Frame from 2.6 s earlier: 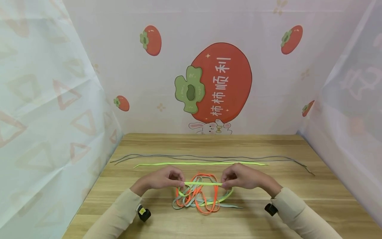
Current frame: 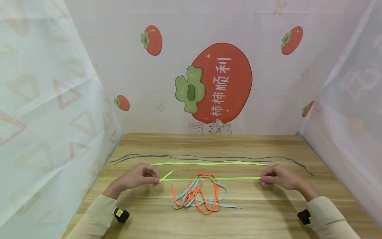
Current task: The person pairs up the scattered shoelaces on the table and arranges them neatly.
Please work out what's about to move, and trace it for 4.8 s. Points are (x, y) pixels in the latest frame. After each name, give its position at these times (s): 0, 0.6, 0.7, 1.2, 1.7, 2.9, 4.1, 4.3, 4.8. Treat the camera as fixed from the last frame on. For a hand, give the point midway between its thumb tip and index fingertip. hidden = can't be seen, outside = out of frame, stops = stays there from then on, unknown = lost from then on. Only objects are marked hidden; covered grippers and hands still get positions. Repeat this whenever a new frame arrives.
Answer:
neon yellow shoelace: (201, 179) (205, 177) (205, 178) (207, 175) (205, 173) (205, 165) stops
left hand: (155, 182) (145, 181) (143, 181) (134, 178) (130, 175) (136, 168) (137, 167) (148, 168) (173, 171)
right hand: (260, 182) (267, 179) (268, 179) (272, 176) (272, 174) (265, 165) (260, 166) (250, 168) (228, 178)

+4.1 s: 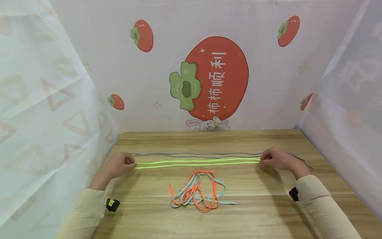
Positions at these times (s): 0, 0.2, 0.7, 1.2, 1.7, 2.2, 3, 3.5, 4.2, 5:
left hand: (132, 167) (143, 168) (168, 170) (185, 176) (195, 178) (199, 182) (187, 182) (178, 181) (167, 182) (155, 186)
right hand: (258, 164) (247, 166) (224, 177) (215, 184) (205, 189) (198, 185) (206, 182) (212, 184) (220, 185) (235, 183)

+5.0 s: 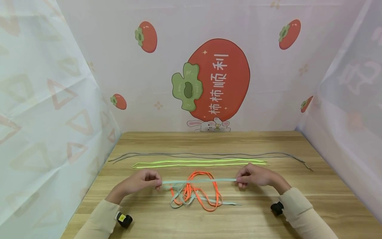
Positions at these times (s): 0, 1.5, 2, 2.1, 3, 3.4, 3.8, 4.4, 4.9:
light blue shoelace: (190, 181) (194, 180) (195, 177) (197, 176) (198, 166) (198, 168) stops
left hand: (157, 185) (136, 187) (126, 183) (125, 182) (125, 171) (128, 169) (129, 171) (125, 172) (135, 172)
right hand: (235, 183) (257, 180) (262, 176) (263, 175) (265, 167) (263, 167) (263, 168) (268, 168) (258, 168)

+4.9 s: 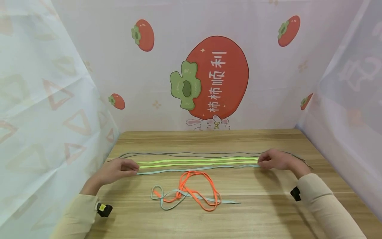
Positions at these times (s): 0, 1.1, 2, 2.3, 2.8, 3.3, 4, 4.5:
light blue shoelace: (180, 201) (179, 202) (199, 205) (198, 200) (197, 198) (195, 196) (192, 189) (193, 185)
left hand: (134, 172) (177, 199) (197, 208) (193, 202) (182, 199) (173, 196) (163, 192) (157, 190)
right hand: (257, 166) (215, 195) (198, 211) (203, 210) (214, 206) (228, 202) (240, 190) (250, 185)

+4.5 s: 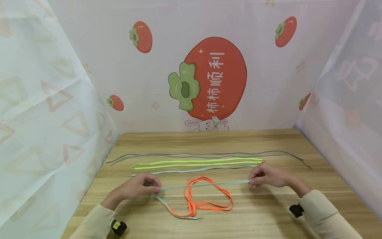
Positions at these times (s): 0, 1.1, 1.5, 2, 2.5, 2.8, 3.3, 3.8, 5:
light blue shoelace: (192, 186) (203, 178) (203, 176) (201, 172) stops
left hand: (156, 191) (137, 186) (129, 183) (127, 179) (129, 177) (130, 178) (125, 175) (139, 171) (194, 182)
right hand: (249, 185) (271, 177) (273, 174) (270, 171) (264, 169) (264, 170) (269, 169) (251, 167) (209, 178)

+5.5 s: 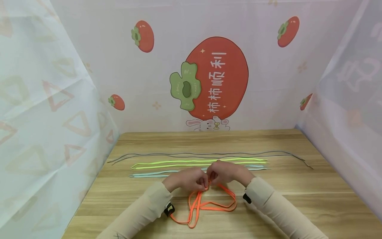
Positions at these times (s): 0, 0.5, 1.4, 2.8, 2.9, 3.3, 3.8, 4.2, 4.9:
orange shoelace: (205, 187) (204, 183) (202, 183) (193, 184) (193, 184) (192, 184) (193, 182) (196, 180) (199, 178)
left hand: (203, 189) (201, 186) (188, 184) (167, 187) (165, 187) (159, 187) (152, 186) (143, 186) (126, 184)
right hand: (207, 185) (206, 193) (212, 188) (239, 186) (241, 186) (247, 185) (256, 182) (263, 181) (268, 177)

